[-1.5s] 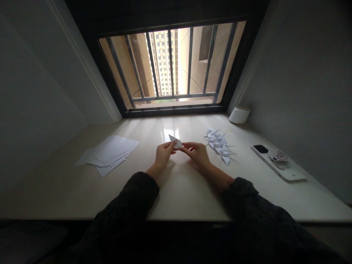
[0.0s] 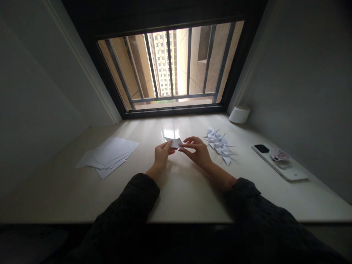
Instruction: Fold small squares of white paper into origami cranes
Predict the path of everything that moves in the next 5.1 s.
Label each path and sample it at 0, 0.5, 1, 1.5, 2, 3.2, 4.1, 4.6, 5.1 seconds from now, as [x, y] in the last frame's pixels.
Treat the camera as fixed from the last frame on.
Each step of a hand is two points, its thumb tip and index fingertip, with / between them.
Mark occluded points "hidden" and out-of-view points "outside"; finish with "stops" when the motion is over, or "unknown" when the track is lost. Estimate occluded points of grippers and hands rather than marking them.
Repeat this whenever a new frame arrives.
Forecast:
partly folded white paper crane: [175, 143] [174, 140] [175, 141] [175, 142] [177, 144] [177, 145] [183, 150] [180, 150] [176, 146]
left hand: [173, 140]/[175, 143] [180, 143]/[177, 135] [179, 143]/[177, 135] [179, 144]/[178, 137] [181, 147]/[181, 141] [181, 147]/[180, 143] [186, 152]/[187, 152] [186, 155]/[186, 151] [182, 152]/[181, 147]
right hand: [181, 149]/[180, 146] [182, 146]/[182, 145] [182, 148]/[181, 146] [182, 147]/[181, 149] [185, 143]/[185, 145] [185, 144]/[184, 146] [184, 150]/[185, 151] [186, 148]/[182, 148] [186, 145]/[185, 143]

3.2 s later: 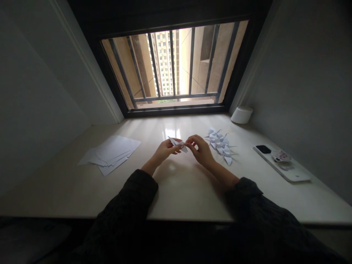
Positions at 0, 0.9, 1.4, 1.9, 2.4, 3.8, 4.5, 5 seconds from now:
partly folded white paper crane: [179, 144] [184, 149] [181, 149] [178, 145] [177, 142] [179, 142] [182, 143] [184, 144]
left hand: [183, 146]/[182, 142] [188, 151]/[189, 151] [188, 154]/[187, 150] [184, 151]/[183, 146] [181, 146]/[181, 138] [178, 146]/[181, 139] [181, 148]/[186, 141] [182, 146]/[185, 141]
right hand: [186, 143]/[186, 145] [186, 149]/[186, 150] [188, 148]/[183, 147] [188, 144]/[187, 142] [183, 152]/[184, 140] [185, 146]/[183, 141] stops

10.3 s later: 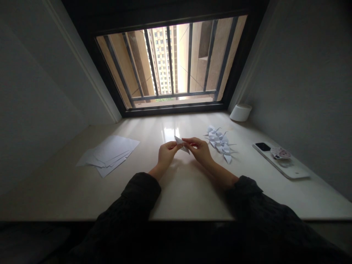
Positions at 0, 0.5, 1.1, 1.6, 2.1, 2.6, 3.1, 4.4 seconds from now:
right hand: [184, 143]/[182, 140] [183, 144]/[183, 145] [184, 144]/[183, 147] [184, 143]/[184, 148] [184, 143]/[184, 148] [184, 143]/[184, 147] [182, 145]/[181, 151] [182, 144]/[181, 147]

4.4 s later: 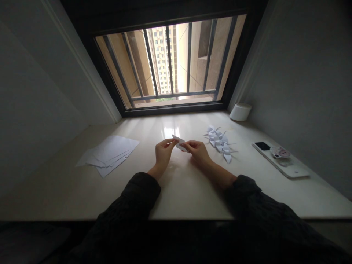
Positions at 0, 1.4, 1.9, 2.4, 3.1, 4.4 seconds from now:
left hand: [178, 140]/[177, 140] [178, 139]/[178, 138] [177, 139]/[177, 137] [174, 137]/[174, 138] [181, 142]/[173, 133] [175, 139]/[176, 138]

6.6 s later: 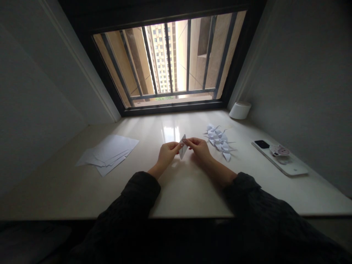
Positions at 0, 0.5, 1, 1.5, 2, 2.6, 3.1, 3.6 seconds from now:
partly folded white paper crane: [183, 146] [182, 143] [182, 142] [183, 141] [181, 140] [182, 140] stops
left hand: [184, 144]/[184, 147] [184, 145]/[184, 147] [182, 143]/[182, 146] [182, 142]/[181, 146] [178, 140]/[179, 145] [177, 140]/[178, 142] [179, 143]/[178, 139] [181, 143]/[180, 140]
right hand: [184, 140]/[184, 143] [186, 138]/[186, 142] [186, 138]/[193, 137] [189, 137]/[191, 138] [187, 138]/[184, 136] [182, 146]/[179, 138] [183, 143]/[180, 136] [183, 140]/[183, 140]

